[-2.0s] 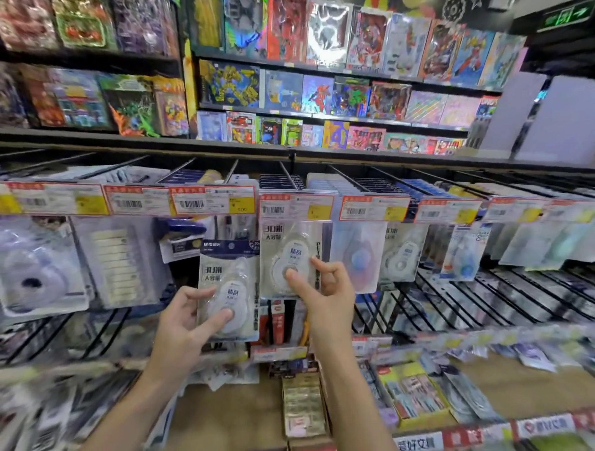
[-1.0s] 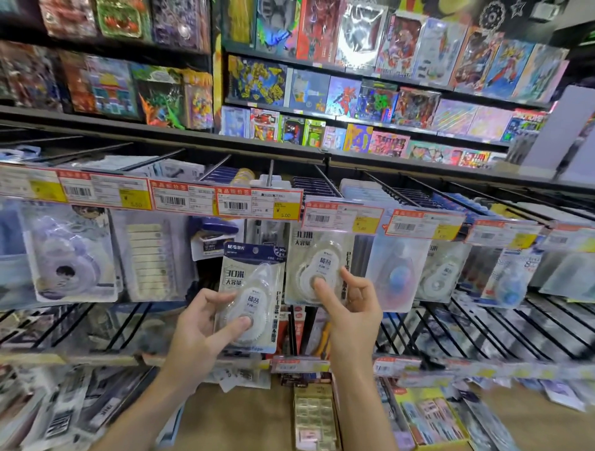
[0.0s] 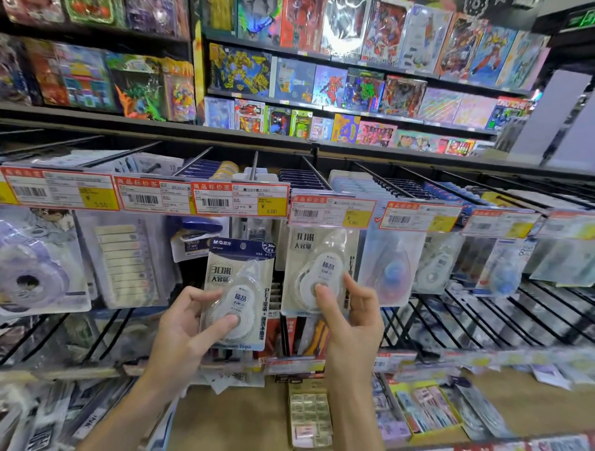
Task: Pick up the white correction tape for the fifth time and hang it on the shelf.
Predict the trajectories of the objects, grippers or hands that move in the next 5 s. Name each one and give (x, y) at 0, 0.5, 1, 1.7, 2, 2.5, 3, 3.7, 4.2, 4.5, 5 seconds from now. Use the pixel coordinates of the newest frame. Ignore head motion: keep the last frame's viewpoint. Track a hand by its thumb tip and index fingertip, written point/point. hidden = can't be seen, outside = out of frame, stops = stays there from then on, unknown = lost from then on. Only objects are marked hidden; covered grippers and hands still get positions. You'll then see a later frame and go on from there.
white correction tape pack: (319, 265) (313, 269) (298, 254) (307, 248) (307, 248) hidden hidden hidden hidden hidden hidden
white correction tape pack: (237, 294) (231, 294) (226, 307) (235, 310) (277, 293) (306, 255) (310, 262) (302, 267) (317, 254) (313, 257) (296, 261)
left hand: (235, 320)/(224, 300) (231, 320)/(219, 299) (220, 337)/(209, 314) (230, 347)/(220, 318) (278, 323)/(260, 304) (307, 279)/(294, 262) (313, 285)/(302, 265) (309, 289)/(299, 272) (323, 268)/(314, 246) (322, 267)/(312, 243) (310, 275)/(296, 258)
right hand: (318, 287)/(334, 278) (312, 284)/(326, 278) (303, 264)/(321, 255) (302, 291)/(318, 273) (322, 327)/(318, 325) (313, 339)/(325, 336) (312, 339)/(325, 336) (316, 342)/(329, 339) (314, 344)/(327, 342) (311, 349)/(324, 347) (310, 348)/(324, 343)

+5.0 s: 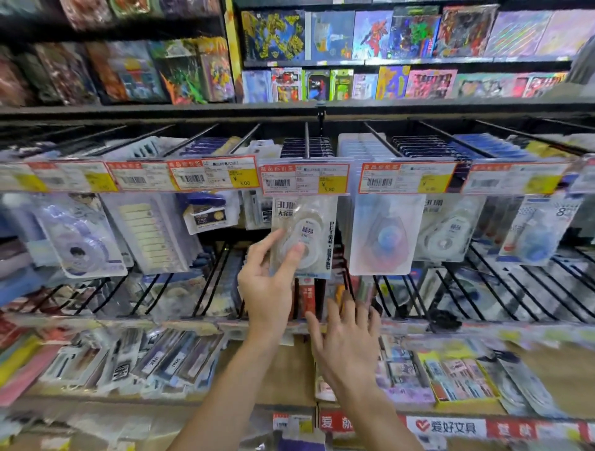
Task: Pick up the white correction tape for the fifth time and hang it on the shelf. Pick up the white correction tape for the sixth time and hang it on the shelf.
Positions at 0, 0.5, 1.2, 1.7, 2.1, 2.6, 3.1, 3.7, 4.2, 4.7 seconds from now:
white correction tape pack: (303, 231) (301, 216) stops
white correction tape pack: (532, 386) (532, 386) (532, 386) (532, 386) (532, 386) (535, 384) (513, 377) (553, 389) outside outside
white correction tape pack: (509, 391) (509, 391) (509, 391) (509, 391) (509, 391) (509, 391) (509, 391) (510, 378) (496, 376) (511, 380)
left hand: (299, 243)/(284, 227) (300, 228)/(287, 219) (416, 378)/(413, 348) outside/(561, 437) (579, 432)/(569, 418) (553, 402)/(545, 384) (534, 399)/(523, 387) (535, 400)/(519, 387) (539, 401)/(499, 387) (559, 396)/(509, 387)
right hand: (313, 311)/(332, 308) (311, 324)/(334, 310) (429, 418)/(424, 383) outside outside (572, 414)/(569, 414) (534, 387)/(544, 382) (572, 394)/(569, 377) outside outside

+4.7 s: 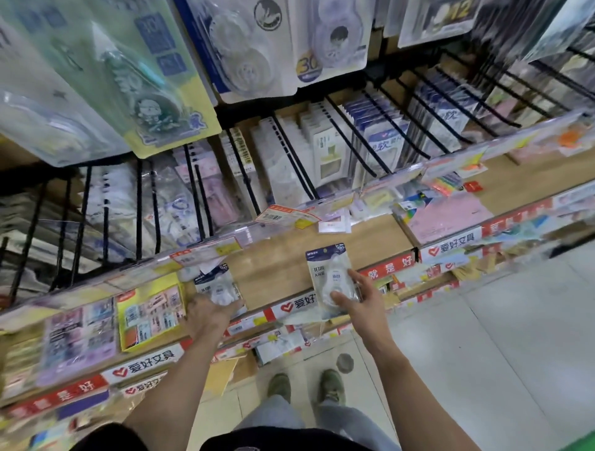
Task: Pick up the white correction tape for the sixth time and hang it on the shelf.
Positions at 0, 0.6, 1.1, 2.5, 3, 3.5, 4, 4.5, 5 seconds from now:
white correction tape pack: (333, 280) (296, 303) (175, 393) outside outside outside outside outside outside
white correction tape pack: (220, 291) (229, 323) (119, 442) outside outside outside outside outside outside
left hand: (245, 296)/(211, 302) (237, 334)/(218, 333) outside unknown
right hand: (331, 294)/(345, 274) (297, 318)/(306, 296) (161, 431)/(176, 399) outside outside outside outside outside outside

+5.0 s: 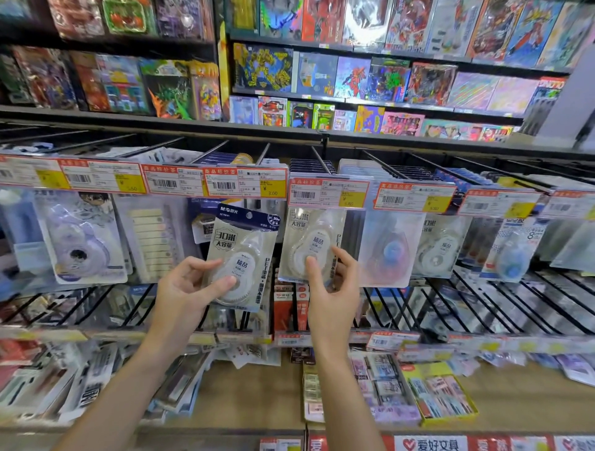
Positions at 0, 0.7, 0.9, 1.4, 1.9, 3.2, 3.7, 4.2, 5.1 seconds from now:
white correction tape pack: (241, 258) (239, 254) (245, 255) (296, 264) (316, 243) (313, 247) (314, 239) stops
left hand: (234, 279)/(222, 269) (233, 275)/(222, 263) (237, 278)/(228, 262) (289, 288)/(274, 268) (313, 259)/(299, 242) (312, 260)/(299, 243) (313, 255)/(301, 240) (313, 252)/(299, 240) (312, 259)/(298, 242)
right hand: (313, 257)/(330, 245) (307, 252)/(326, 237) (309, 268)/(333, 251) (336, 305)/(340, 302) (327, 317)/(340, 320) (331, 314)/(339, 321) (330, 314)/(338, 322) (330, 315)/(339, 321) (328, 317)/(343, 319)

